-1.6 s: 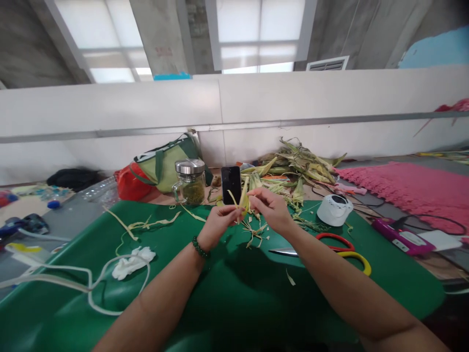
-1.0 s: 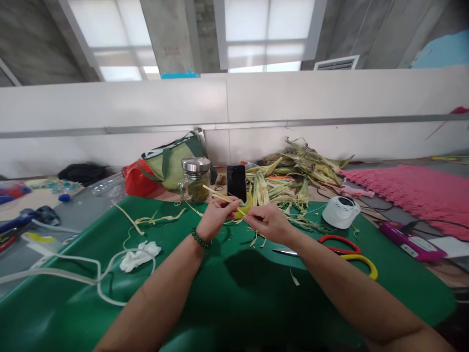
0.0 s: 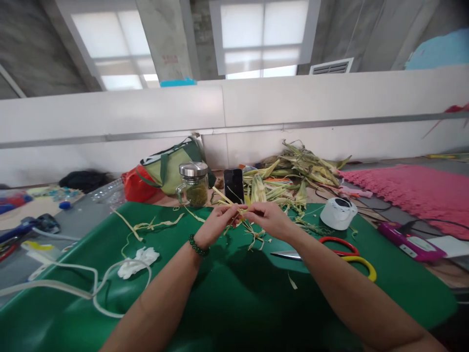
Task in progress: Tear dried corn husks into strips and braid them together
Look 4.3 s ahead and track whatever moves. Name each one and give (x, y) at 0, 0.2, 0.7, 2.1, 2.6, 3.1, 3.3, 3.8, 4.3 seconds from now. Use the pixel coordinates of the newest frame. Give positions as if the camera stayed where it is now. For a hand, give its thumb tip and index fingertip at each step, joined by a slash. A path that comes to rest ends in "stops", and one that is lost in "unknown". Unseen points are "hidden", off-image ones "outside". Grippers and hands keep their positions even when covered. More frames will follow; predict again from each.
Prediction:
bundle of pale corn husk strips: (241, 209) (241, 210) (244, 210) (248, 215) (245, 212) (244, 218) (243, 214) (244, 213) (238, 206)
left hand: (242, 206)/(250, 211) (247, 213)/(250, 215) (244, 207)/(247, 221) (253, 218)/(251, 231) (249, 212)/(250, 217) (254, 220)/(255, 226) (248, 213)/(253, 220) (249, 213)/(249, 216) (246, 207)/(245, 214)
right hand: (242, 214)/(246, 222) (243, 214)/(248, 224) (250, 208)/(253, 216) (250, 207)/(253, 215) (255, 207)/(256, 215) (248, 210)/(254, 220) (250, 208)/(256, 219) (251, 206)/(255, 216) (241, 213)/(249, 225)

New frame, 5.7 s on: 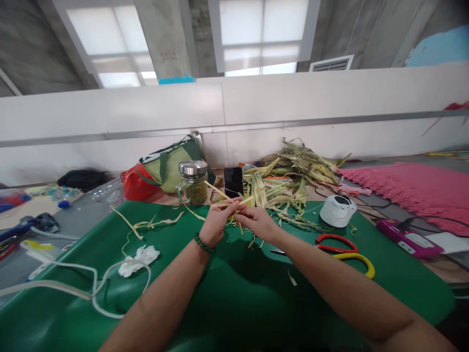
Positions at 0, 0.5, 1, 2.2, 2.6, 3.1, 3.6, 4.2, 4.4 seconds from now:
bundle of pale corn husk strips: (237, 203) (233, 203) (248, 204) (241, 204) (244, 205) stops
left hand: (243, 201)/(244, 204) (237, 199)/(240, 199) (253, 211)/(256, 213) (243, 203)/(246, 196) (250, 209)/(251, 199) (245, 206)/(248, 197) stops
right hand: (233, 216)/(238, 227) (236, 221)/(243, 232) (249, 202)/(250, 208) (246, 211)/(244, 212) (244, 207)/(246, 213) (244, 207)/(246, 211) (243, 210)/(249, 216) (245, 208)/(252, 216) (245, 209)/(248, 215)

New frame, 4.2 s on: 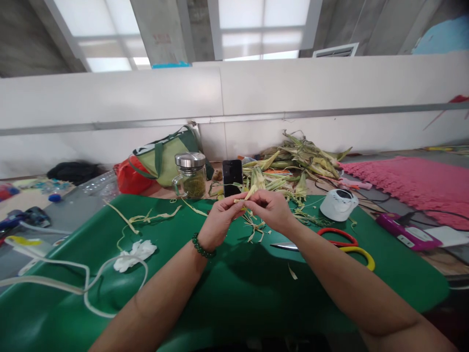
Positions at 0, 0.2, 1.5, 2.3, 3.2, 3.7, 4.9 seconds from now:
left hand: (248, 202)/(250, 194) (247, 199)/(249, 192) (238, 198)/(241, 191) (237, 199)/(241, 191) (238, 197)/(242, 191) (246, 198)/(249, 197) (241, 200)/(239, 198)
right hand: (245, 202)/(251, 210) (244, 203)/(247, 210) (235, 210)/(238, 211) (230, 217)/(226, 214) (233, 215)/(232, 216) (244, 199)/(248, 200) (236, 208)/(238, 214)

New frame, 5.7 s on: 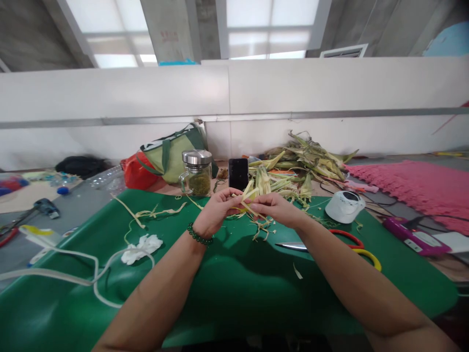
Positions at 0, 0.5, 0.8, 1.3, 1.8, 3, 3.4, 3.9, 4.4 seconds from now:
left hand: (248, 197)/(243, 196) (246, 191)/(239, 192) (243, 190)/(238, 191) (242, 190)/(238, 190) (248, 199)/(245, 197) (253, 198)/(253, 196) (253, 199)/(252, 199) (250, 196)/(249, 198) (257, 203)/(248, 201)
right hand: (248, 207)/(248, 215) (237, 215)/(246, 226) (239, 217)/(248, 225) (247, 203)/(245, 209) (255, 204)/(260, 211) (252, 200)/(263, 196) (253, 201)/(257, 206) (249, 208)/(239, 207) (252, 199)/(252, 199)

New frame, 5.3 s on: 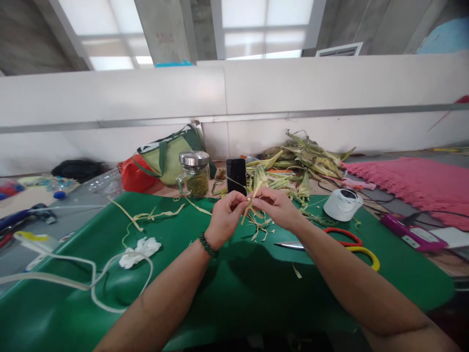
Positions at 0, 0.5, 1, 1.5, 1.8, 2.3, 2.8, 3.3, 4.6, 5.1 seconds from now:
left hand: (251, 202)/(246, 206) (256, 204)/(250, 207) (259, 210)/(251, 211) (258, 206)/(251, 210) (253, 199)/(246, 205) (252, 200)/(246, 203) (256, 202)/(247, 204) (257, 202)/(248, 203) (253, 204)/(249, 201) (251, 206)/(250, 203)
right hand: (250, 201)/(252, 206) (250, 198)/(255, 206) (250, 206)/(253, 207) (251, 203)/(252, 203) (259, 202)/(253, 204) (249, 202)/(246, 207) (253, 198)/(251, 201) (259, 202)/(258, 210) (256, 199)/(253, 205) (252, 201)/(254, 194)

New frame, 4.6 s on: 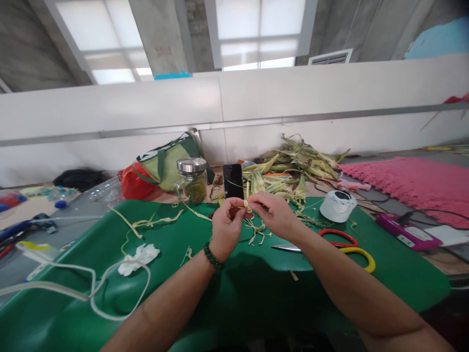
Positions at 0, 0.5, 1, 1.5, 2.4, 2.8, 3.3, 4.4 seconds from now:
bundle of pale corn husk strips: (246, 203) (247, 206) (250, 206) (248, 204) (251, 216) (248, 218) (244, 208) (246, 215)
left hand: (248, 209)/(244, 205) (247, 210)/(246, 207) (250, 211)/(247, 211) (252, 209)/(251, 200) (251, 219)/(256, 220) (248, 219)/(254, 221) (250, 210)/(242, 195) (249, 208)/(249, 220)
right hand: (250, 203)/(248, 210) (247, 205)/(249, 198) (252, 208)/(251, 210) (251, 204)/(251, 206) (254, 208)/(256, 215) (251, 215)/(252, 219) (250, 206)/(253, 212) (246, 213)/(251, 213)

